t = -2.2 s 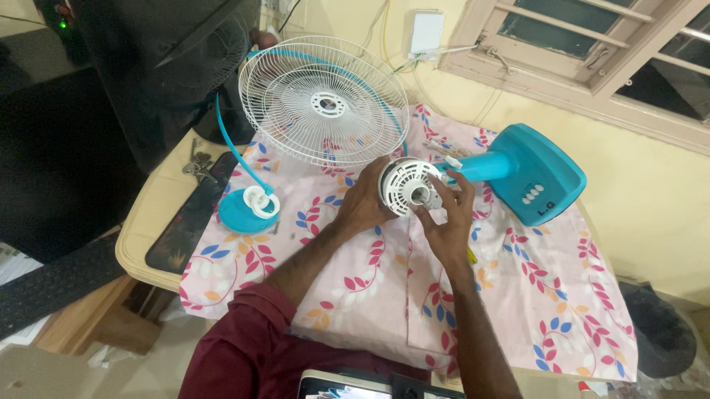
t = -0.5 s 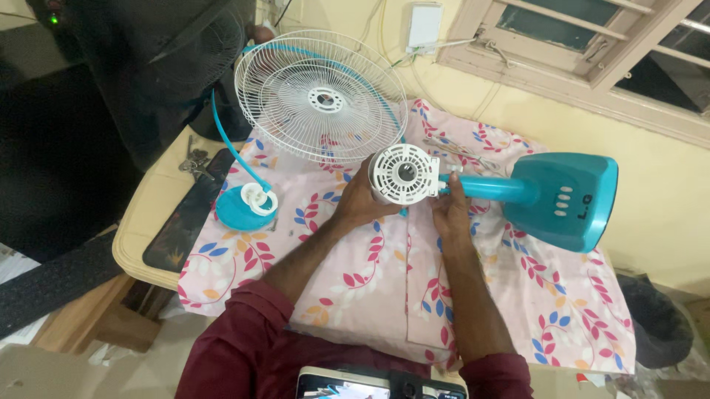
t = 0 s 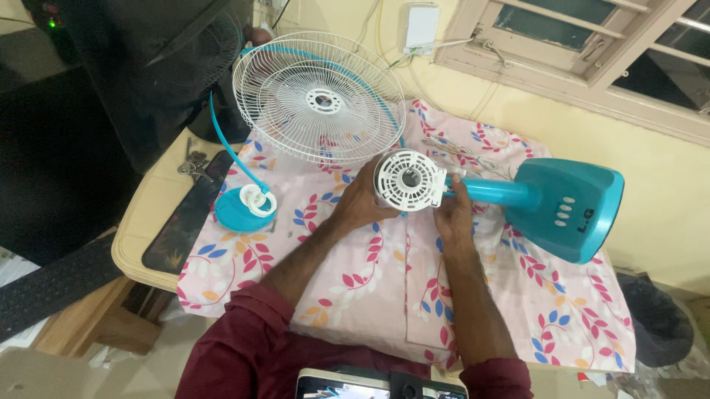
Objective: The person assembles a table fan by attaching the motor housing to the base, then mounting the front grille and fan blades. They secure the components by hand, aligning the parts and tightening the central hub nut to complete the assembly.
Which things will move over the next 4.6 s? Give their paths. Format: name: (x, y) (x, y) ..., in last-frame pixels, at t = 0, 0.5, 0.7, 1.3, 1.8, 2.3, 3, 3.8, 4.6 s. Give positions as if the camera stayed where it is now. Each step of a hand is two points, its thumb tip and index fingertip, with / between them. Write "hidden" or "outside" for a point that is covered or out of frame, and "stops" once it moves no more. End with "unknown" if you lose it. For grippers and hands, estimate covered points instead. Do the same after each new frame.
teal table fan body: (529, 198) (528, 197) (530, 198) (530, 195) (527, 193) (526, 192) (536, 191) (543, 186) (531, 197)
left hand: (404, 210)/(392, 150) (410, 216)/(376, 143) (417, 232)/(389, 151) (415, 227)/(393, 149) (419, 211)/(378, 151) (425, 205)/(376, 155) (421, 207)/(386, 154) (417, 209)/(391, 153) (420, 205)/(400, 150)
right hand: (455, 178)/(453, 173) (455, 177)/(449, 171) (457, 179)/(450, 174) (459, 179)/(452, 174) (457, 180)/(453, 176) (456, 180)/(450, 174) (457, 181)/(469, 170) (454, 180)/(465, 169) (459, 181)/(456, 174)

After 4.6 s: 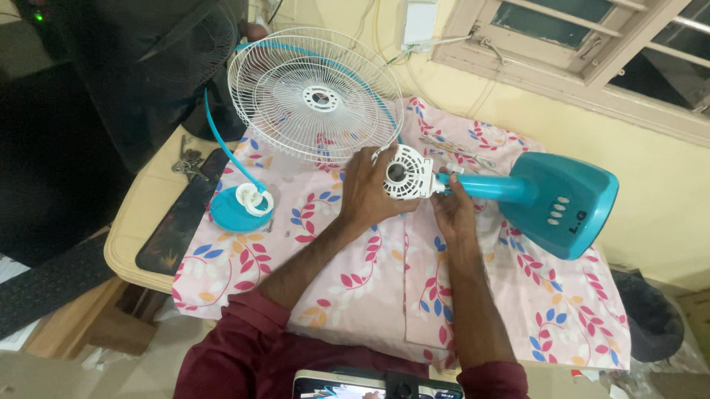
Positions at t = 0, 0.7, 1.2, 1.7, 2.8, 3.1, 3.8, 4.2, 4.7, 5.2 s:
white vented motor cover: (404, 174) (403, 181) (406, 184) (405, 185) (404, 192) (405, 191) (404, 188) (404, 180) stops
left hand: (415, 201)/(394, 146) (414, 209)/(396, 151) (414, 212)/(403, 156) (417, 209)/(401, 156) (415, 215)/(401, 168) (414, 216)/(404, 164) (415, 214)/(401, 161) (417, 213)/(387, 148) (399, 212)/(390, 144) (403, 210)/(389, 148)
right hand: (454, 176)/(451, 169) (430, 185)/(432, 170) (433, 179)/(437, 174) (429, 184)/(429, 165) (424, 191)/(426, 176) (426, 189)/(426, 173) (427, 186)/(426, 170) (430, 182)/(429, 175) (433, 178)/(429, 172) (432, 174)/(429, 167)

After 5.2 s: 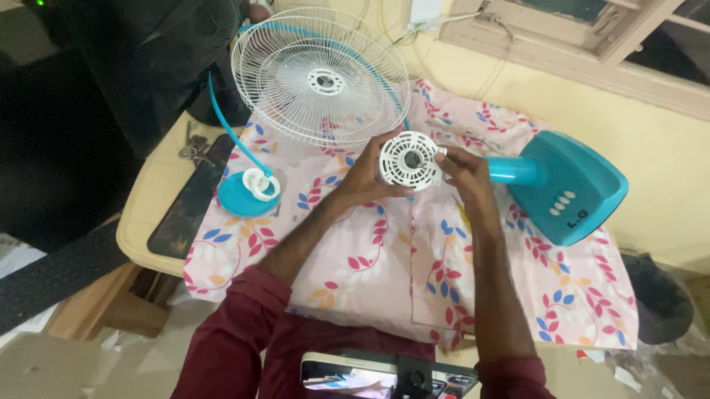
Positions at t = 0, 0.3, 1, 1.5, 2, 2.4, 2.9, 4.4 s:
teal table fan body: (532, 174) (527, 174) (531, 174) (528, 173) (529, 173) (529, 170) (529, 171) (520, 163)
white vented motor cover: (412, 161) (410, 161) (411, 168) (407, 167) (409, 164) (408, 160) (410, 159) (399, 207)
left hand: (410, 195)/(396, 132) (391, 163)/(395, 130) (382, 152)/(397, 142) (383, 149)/(395, 143) (384, 146)/(395, 137) (383, 142)/(393, 132) (385, 141)/(396, 133) (368, 146)/(363, 146)
right hand: (439, 158)/(436, 151) (438, 161)/(434, 154) (441, 167)/(434, 158) (436, 165)/(432, 155) (447, 159)/(437, 158) (433, 171)/(431, 151) (429, 173)/(432, 151) (478, 174)/(474, 165)

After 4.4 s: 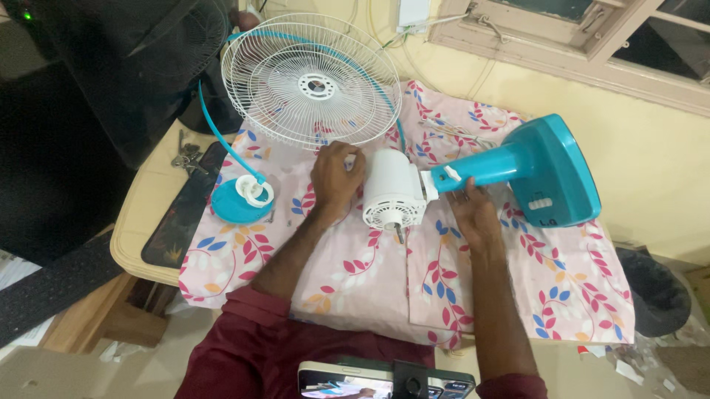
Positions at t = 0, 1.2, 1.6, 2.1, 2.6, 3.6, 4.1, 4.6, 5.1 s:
white vented motor cover: (394, 214) (386, 186) (393, 188) (405, 184) stops
left hand: (360, 155)/(355, 154) (373, 154)/(355, 142) (387, 179)/(366, 152) (409, 209)/(381, 147) (409, 203)/(378, 149) (403, 206)/(377, 153) (401, 205)/(377, 153) (402, 199)/(377, 152) (400, 203)/(372, 152)
right hand: (471, 178)/(467, 169) (456, 165)/(457, 166) (410, 196)/(423, 176) (421, 191)/(433, 169) (418, 187)/(431, 173) (420, 193)/(427, 183) (418, 192)/(420, 181) (431, 189)/(442, 181) (448, 151)/(457, 147)

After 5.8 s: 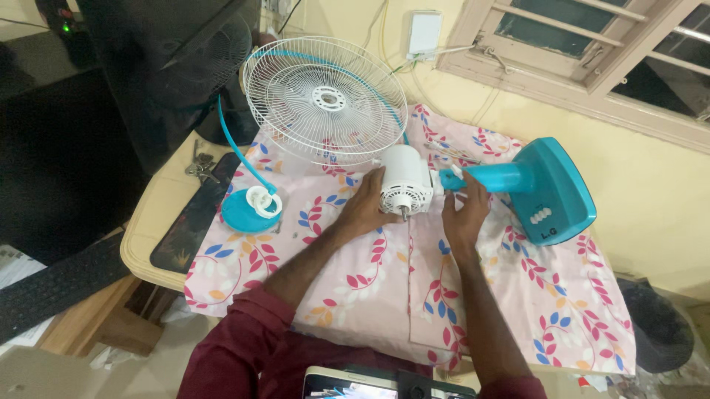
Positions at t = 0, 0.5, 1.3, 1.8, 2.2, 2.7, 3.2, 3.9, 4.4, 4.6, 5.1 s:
teal plastic rim strip: (254, 55) (254, 55) (273, 31) (261, 47) (260, 50) (261, 55) (264, 68) stops
left hand: (398, 222)/(380, 167) (287, 152)/(249, 128) (289, 143)/(273, 116) (295, 146)/(278, 116) (296, 158)/(268, 125) (285, 156)/(278, 146) (374, 201)/(390, 173) (382, 204)/(394, 170) (379, 203)/(391, 172) (358, 171)/(360, 164) (323, 142)/(309, 151)
right hand: (450, 194)/(463, 172) (439, 205)/(467, 171) (437, 206)/(467, 172) (435, 207)/(466, 172) (435, 207)/(468, 173) (435, 206)/(469, 172) (422, 207)/(454, 172) (427, 198)/(448, 177) (429, 196)/(442, 186) stops

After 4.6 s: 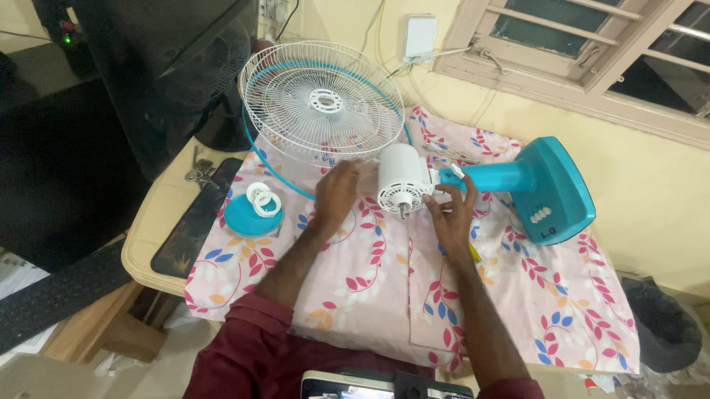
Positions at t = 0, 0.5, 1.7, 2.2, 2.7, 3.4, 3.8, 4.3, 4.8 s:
white wire fan grille: (325, 101) (325, 100) (434, 117) (423, 139) (436, 220) (407, 195) (401, 198) (403, 199) (403, 211)
left hand: (355, 173)/(356, 166) (320, 145)/(306, 154) (338, 172)/(341, 143) (334, 160)/(348, 158) (340, 195)/(360, 169) (322, 166)/(323, 152) (307, 162)/(297, 129) (386, 201)/(382, 164) (394, 228)/(381, 178)
right hand: (425, 196)/(438, 186) (425, 199)/(438, 187) (435, 209)/(436, 195) (449, 205)/(434, 196) (457, 199)/(433, 191) (527, 207)/(523, 184) (442, 221)/(456, 184) (427, 220)/(428, 190) (530, 203)/(528, 200)

